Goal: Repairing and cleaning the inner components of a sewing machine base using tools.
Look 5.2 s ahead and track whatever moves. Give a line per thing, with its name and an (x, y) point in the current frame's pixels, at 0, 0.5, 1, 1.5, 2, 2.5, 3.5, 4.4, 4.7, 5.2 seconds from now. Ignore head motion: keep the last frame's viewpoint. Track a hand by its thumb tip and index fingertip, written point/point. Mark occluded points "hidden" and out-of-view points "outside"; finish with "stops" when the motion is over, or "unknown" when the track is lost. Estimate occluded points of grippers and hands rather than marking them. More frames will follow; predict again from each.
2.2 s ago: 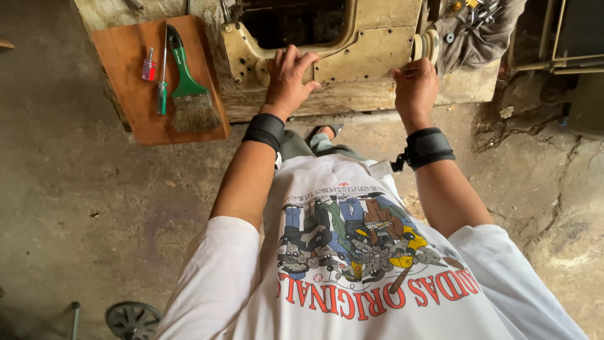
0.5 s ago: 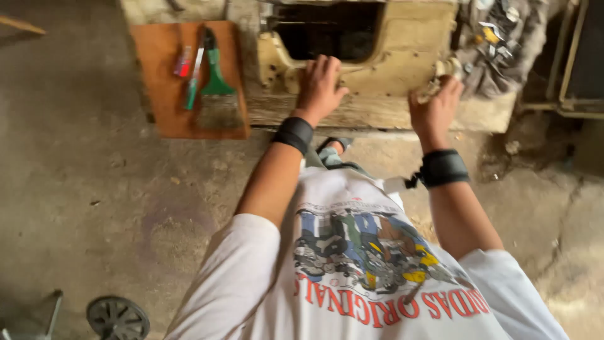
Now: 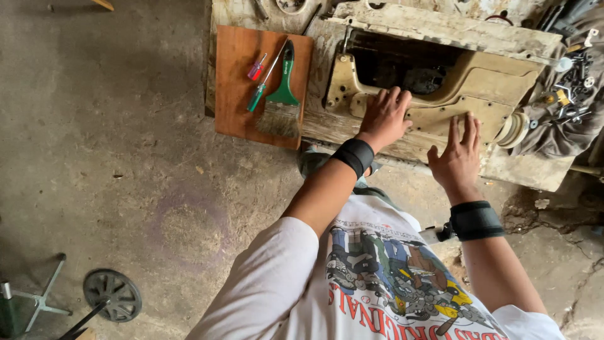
stubby red-handled screwdriver: (257, 69) (257, 69) (257, 69) (257, 69) (257, 69) (257, 69) (257, 69) (274, 77) (280, 80) (420, 138)
left hand: (409, 122)/(406, 103) (305, 52)/(299, 48) (284, 5)/(287, 3) (285, 3)/outside (263, 36)/(257, 34) (255, 77)/(250, 76) (215, 163)/(217, 160) (218, 151)/(217, 148) (221, 139)/(217, 139) (357, 101)/(355, 95)
right hand: (434, 148)/(455, 117) (438, 138)/(464, 115) (437, 133)/(469, 113) (434, 131)/(467, 112) (438, 124)/(461, 108) (445, 121)/(465, 105) (270, 111)/(267, 103) (275, 89)/(268, 77) (281, 92)/(286, 72) (412, 147)/(421, 133)

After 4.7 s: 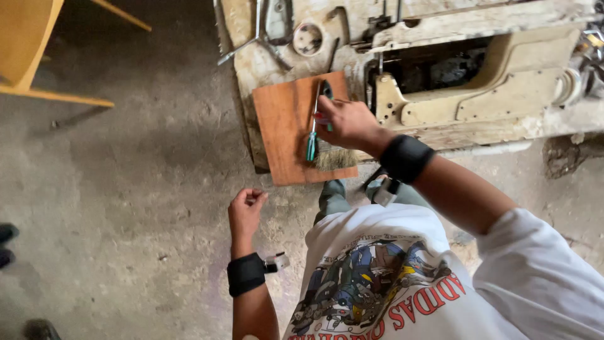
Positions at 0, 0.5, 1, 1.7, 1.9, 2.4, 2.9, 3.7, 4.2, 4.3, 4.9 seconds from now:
stubby red-handled screwdriver: (322, 119) (507, 136) outside outside outside (598, 87) (556, 71) (534, 63) (510, 66) stops
small dark screw: hidden hidden (571, 113) (601, 106) (586, 103) (549, 78) (517, 64) (505, 59) hidden hidden hidden
left hand: (265, 193)/(260, 194) (420, 118)/(415, 113) (573, 123)/(567, 112) (603, 115)/(596, 105) (587, 113)/(587, 98) (479, 89)/(470, 56) (470, 90)/(450, 66) stops
right hand: (322, 129)/(322, 108) (489, 146)/(493, 129) outside outside (603, 122)/(596, 103) (573, 94)/(573, 79) (535, 80)/(539, 68) (516, 72)/(522, 60) (497, 71)/(508, 69) stops

